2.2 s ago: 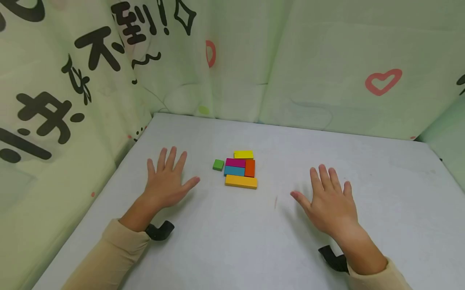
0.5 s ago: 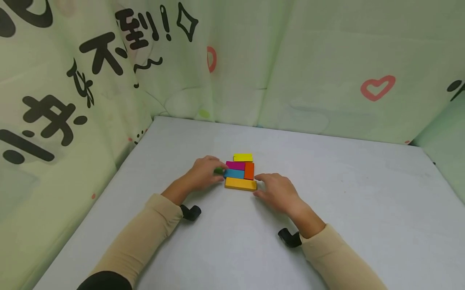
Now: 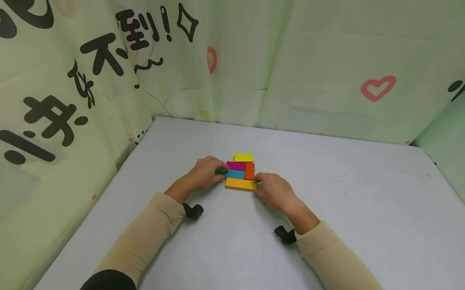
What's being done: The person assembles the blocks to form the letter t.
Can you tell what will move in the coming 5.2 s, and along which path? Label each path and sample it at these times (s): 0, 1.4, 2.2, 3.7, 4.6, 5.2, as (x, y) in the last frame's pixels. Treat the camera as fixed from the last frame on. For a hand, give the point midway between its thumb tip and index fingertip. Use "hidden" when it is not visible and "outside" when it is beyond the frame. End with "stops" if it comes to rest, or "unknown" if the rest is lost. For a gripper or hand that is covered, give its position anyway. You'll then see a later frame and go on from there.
long amber-yellow block: (241, 184) (242, 191) (245, 197) (244, 201) (240, 205) (229, 211)
blue block: (235, 174) (234, 184) (235, 192) (233, 193) (225, 193) (216, 190)
left hand: (233, 174) (233, 185) (235, 196) (239, 194) (229, 193) (219, 187)
right hand: (259, 185) (261, 184) (258, 186) (251, 200) (248, 203) (238, 209)

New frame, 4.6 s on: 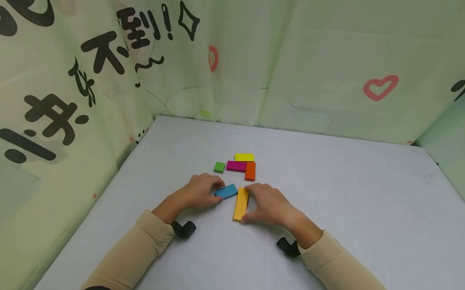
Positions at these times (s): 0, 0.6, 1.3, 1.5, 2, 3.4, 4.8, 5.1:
long amber-yellow block: (241, 205) (231, 210) (222, 212) (221, 212) (217, 212) stops
blue block: (226, 193) (217, 189) (214, 187) (214, 187) (213, 187) (208, 187) (215, 187) (215, 187)
left hand: (230, 192) (220, 187) (216, 184) (216, 184) (215, 184) (209, 184) (222, 198) (222, 198)
right hand: (249, 202) (239, 209) (231, 210) (230, 211) (226, 212) (223, 209) (250, 185) (252, 183)

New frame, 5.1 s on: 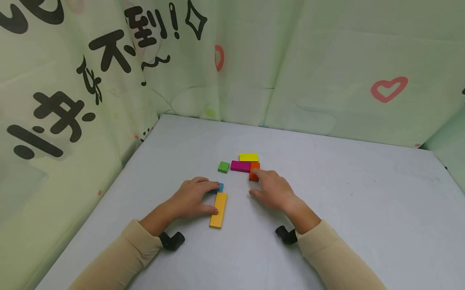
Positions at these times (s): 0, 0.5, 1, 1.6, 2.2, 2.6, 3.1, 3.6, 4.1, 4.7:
red-orange block: (254, 171) (256, 172) (257, 173) (257, 172) (258, 171) (260, 173) (259, 178) (251, 184) (245, 187) (237, 190)
right hand: (257, 184) (259, 183) (264, 179) (261, 173) (266, 173) (269, 173) (268, 176) (261, 181) (254, 184) (245, 188)

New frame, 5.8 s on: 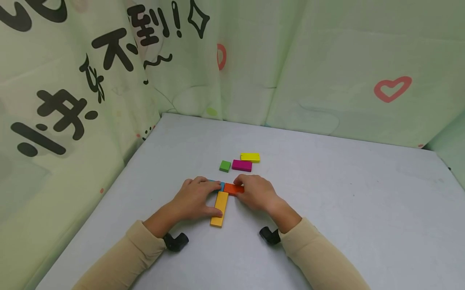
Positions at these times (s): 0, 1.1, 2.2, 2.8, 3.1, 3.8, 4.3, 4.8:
right hand: (242, 188) (240, 189) (253, 171) (254, 167) (255, 166) (250, 172) (248, 170) (244, 167)

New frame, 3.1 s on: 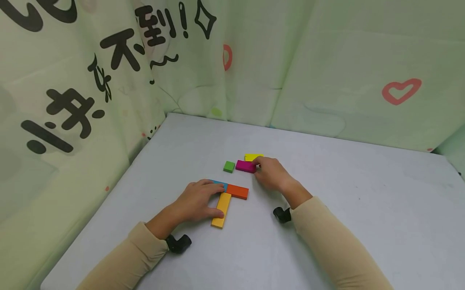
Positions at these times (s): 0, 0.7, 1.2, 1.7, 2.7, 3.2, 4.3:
magenta block: (246, 167) (242, 171) (242, 170) (240, 168) (231, 168) (229, 173) (230, 172)
right hand: (259, 168) (254, 173) (252, 171) (249, 168) (240, 167) (242, 166) (238, 171)

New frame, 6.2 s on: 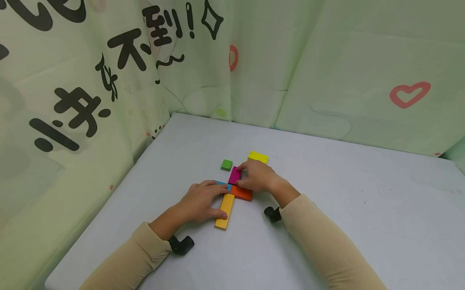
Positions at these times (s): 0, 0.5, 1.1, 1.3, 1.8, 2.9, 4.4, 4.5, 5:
right hand: (244, 175) (243, 175) (243, 176) (243, 176) (244, 175) (239, 176) (234, 163) (233, 162) (230, 162)

